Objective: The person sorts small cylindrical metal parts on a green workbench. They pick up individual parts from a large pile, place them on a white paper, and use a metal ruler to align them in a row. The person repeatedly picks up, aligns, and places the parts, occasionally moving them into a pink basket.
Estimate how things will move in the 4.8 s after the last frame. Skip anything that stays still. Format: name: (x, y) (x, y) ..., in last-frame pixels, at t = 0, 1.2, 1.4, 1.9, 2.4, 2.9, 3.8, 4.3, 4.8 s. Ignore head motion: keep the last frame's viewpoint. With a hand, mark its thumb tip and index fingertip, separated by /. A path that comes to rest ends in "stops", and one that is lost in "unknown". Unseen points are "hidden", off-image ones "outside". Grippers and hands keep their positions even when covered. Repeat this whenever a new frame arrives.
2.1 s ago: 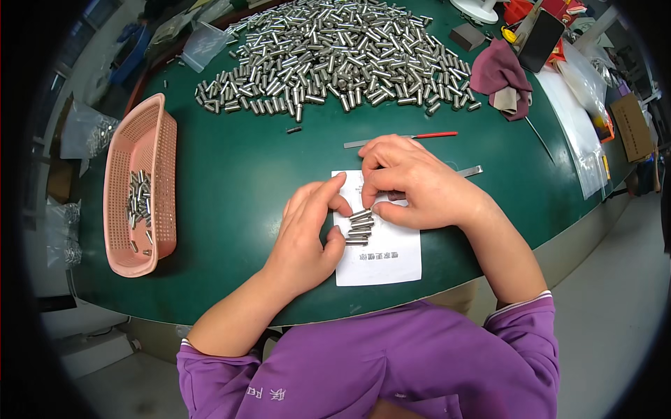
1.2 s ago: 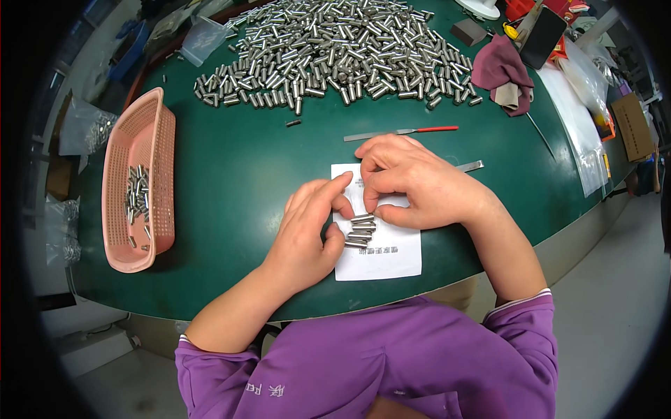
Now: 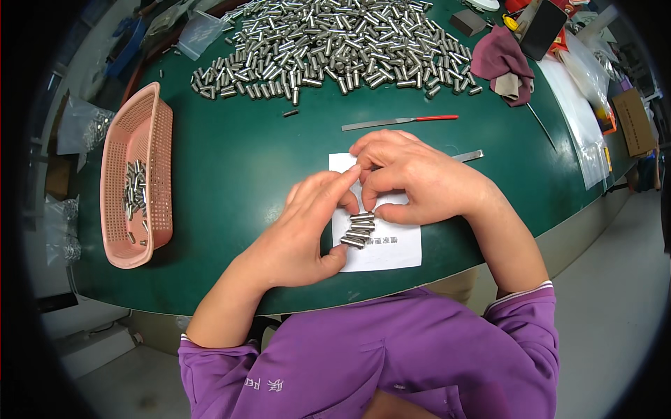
flat metal file with red handle: (401, 120) (401, 120) (401, 120) (401, 120) (401, 120) (399, 123) (378, 168) (372, 177) (353, 191)
small bunch of steel pins: (359, 230) (358, 227) (357, 227) (354, 227) (354, 187) stops
cylindrical steel pin: hidden hidden hidden (359, 229) (349, 199) (333, 184) (327, 176) (338, 184) (337, 182)
left hand: (332, 247)/(360, 166) (341, 240)/(363, 165) (341, 240)/(359, 163) (340, 240)/(352, 158) (344, 206)/(350, 185) (327, 185)/(336, 172) (330, 191)/(329, 151) (336, 199)/(338, 158) (337, 194)/(336, 156)
right hand: (386, 208)/(379, 204) (388, 208)/(381, 204) (387, 219)/(379, 217) (378, 229)/(376, 227) (370, 204)/(367, 196) (407, 125)/(409, 116) (371, 171)/(379, 169) (362, 181)/(363, 176) (352, 193)/(354, 190)

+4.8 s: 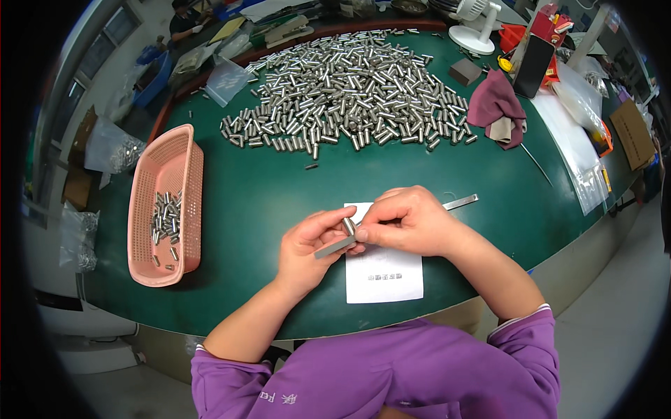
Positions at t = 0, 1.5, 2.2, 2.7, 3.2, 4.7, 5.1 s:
flat metal file with red handle: (364, 235) (367, 231) (398, 189) (398, 190) (386, 211) (401, 202) (399, 205)
cylindrical steel pin: (350, 227) (354, 230) (340, 217) (337, 215) (339, 215) (343, 224) (341, 223)
left hand: (350, 237)/(350, 205) (353, 241)/(354, 208) (339, 231)/(335, 194) (337, 229)/(333, 193) (339, 231)/(337, 196) (339, 238)/(341, 202) (339, 238)/(342, 205)
right hand: (363, 236)/(365, 234) (364, 231)/(369, 227) (393, 189)/(400, 189) (390, 189)/(397, 195) (380, 212)/(385, 214) (397, 205)/(399, 205) (395, 208)/(400, 206)

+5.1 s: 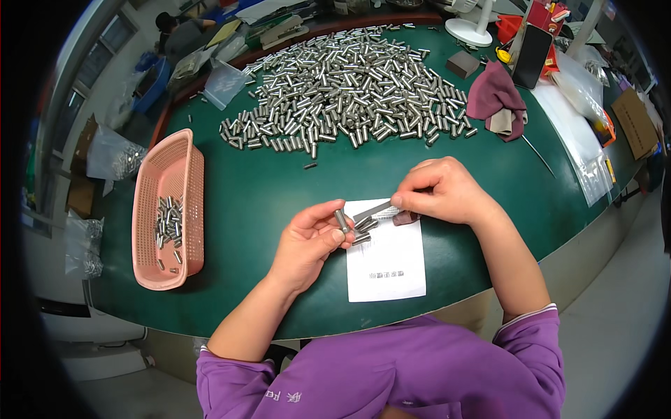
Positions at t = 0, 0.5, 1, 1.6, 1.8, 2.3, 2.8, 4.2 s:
flat metal file with red handle: (399, 200) (397, 185) (399, 173) stops
small bunch of steel pins: (364, 228) (364, 228) (364, 228) (364, 228) (365, 227) (364, 237) (364, 247) (366, 252)
cylindrical steel pin: (342, 220) (339, 215) (336, 212) (369, 258) (364, 258) (362, 254) (362, 260) (363, 265)
left hand: (339, 235)/(342, 202) (334, 228)/(337, 192) (332, 225)/(334, 191) (369, 266)/(361, 257) (365, 265)/(359, 249) (351, 260)/(356, 233) (342, 261)/(354, 209) (342, 263)/(359, 211)
right hand: (396, 203)/(401, 202) (390, 184)/(396, 189) (395, 174)/(401, 175) (397, 202)/(383, 192) (389, 221)/(372, 211) (385, 227)/(376, 218) (387, 232)/(378, 228) (391, 241)/(380, 232)

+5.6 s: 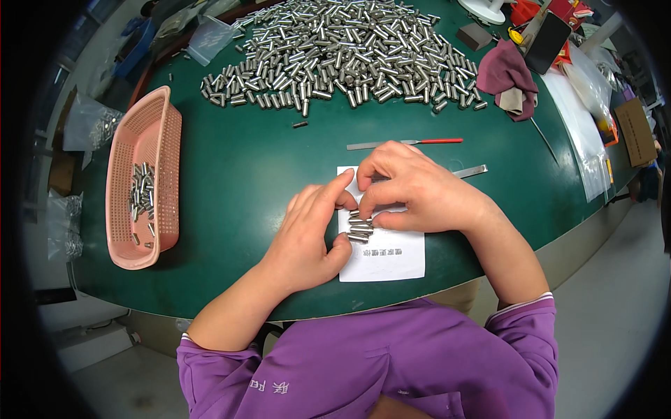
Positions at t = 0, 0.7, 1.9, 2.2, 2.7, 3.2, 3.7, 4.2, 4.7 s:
flat metal file with red handle: (405, 142) (405, 142) (405, 142) (404, 144) (402, 128) (356, 191) (388, 174) (383, 176) (368, 178)
small bunch of steel pins: (360, 226) (358, 231) (361, 202) stops
cylindrical steel pin: hidden hidden (350, 201) (337, 187) (330, 182) (342, 189) (333, 187) stops
left hand: (336, 238)/(350, 172) (329, 229)/(341, 162) (346, 213)/(344, 172) (336, 202)/(336, 168) (330, 196)/(331, 163) (339, 199)/(337, 166) (333, 200)/(334, 166) (339, 201)/(337, 167) (333, 197)/(334, 163)
right hand: (382, 222)/(374, 217) (381, 222)/(365, 216) (367, 208)/(348, 184) (402, 149)/(400, 133) (403, 138)/(408, 129) (364, 188)/(370, 174) (388, 175)/(394, 158) (382, 176)/(389, 159) (381, 176)/(389, 157)

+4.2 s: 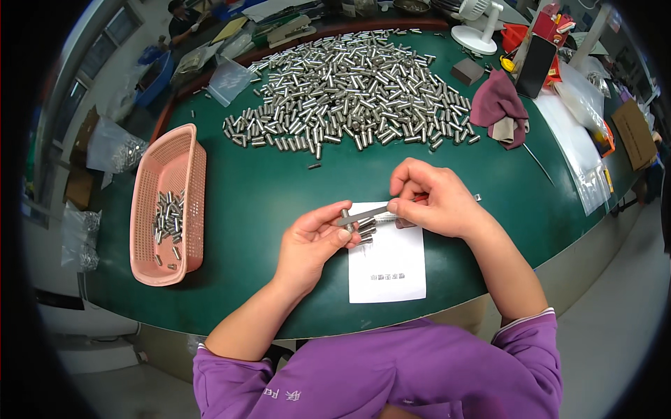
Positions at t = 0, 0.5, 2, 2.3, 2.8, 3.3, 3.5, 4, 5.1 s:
flat metal file with red handle: (386, 208) (374, 211) (396, 192) (396, 197) (370, 223) (402, 207) (398, 205) (376, 219) (389, 208)
cylindrical steel pin: (346, 220) (345, 217) (336, 212) (336, 210) (351, 220) (341, 218) (342, 218) (349, 220) (344, 214)
left hand: (348, 231)/(347, 201) (344, 228)/(344, 198) (333, 225)/(334, 189) (334, 228)/(333, 189) (350, 235)/(348, 199) (342, 234)/(341, 200) (341, 233)/(340, 198) (346, 234)/(348, 202) (343, 227)/(342, 194)
right hand: (385, 209)/(392, 194) (385, 208)/(392, 192) (404, 191)/(408, 171) (403, 196)/(406, 175) (382, 219)/(386, 197) (404, 208)/(408, 187) (402, 205)/(406, 184) (385, 218)/(389, 196) (391, 208)/(396, 191)

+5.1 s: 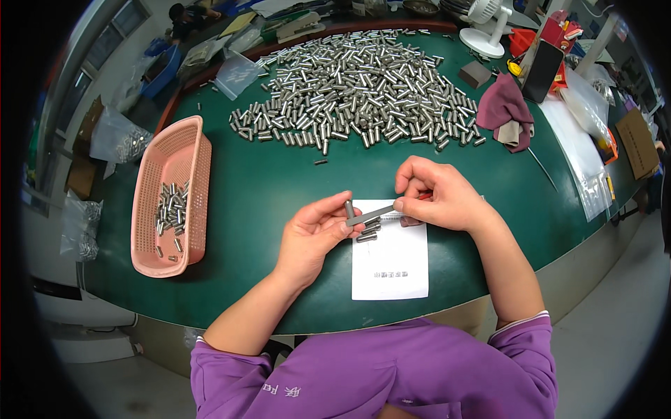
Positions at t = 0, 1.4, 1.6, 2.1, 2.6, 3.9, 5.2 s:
flat metal file with red handle: (394, 207) (397, 214) (374, 228) (404, 202) (398, 211) (418, 181) (414, 182)
cylindrical steel pin: (349, 212) (354, 223) (357, 223) (349, 215) (353, 222) (349, 212) (352, 194)
left hand: (348, 225)/(348, 192) (352, 233)/(356, 200) (354, 233)/(358, 200) (347, 228)/(349, 192) (352, 232)/(356, 203) (347, 220)/(341, 219) (349, 200)/(353, 182)
right hand: (397, 208)/(402, 191) (398, 214)/(401, 196) (387, 222)/(390, 202) (410, 202)/(414, 185) (399, 212)/(401, 194) (384, 220)/(379, 212) (416, 188)/(417, 178)

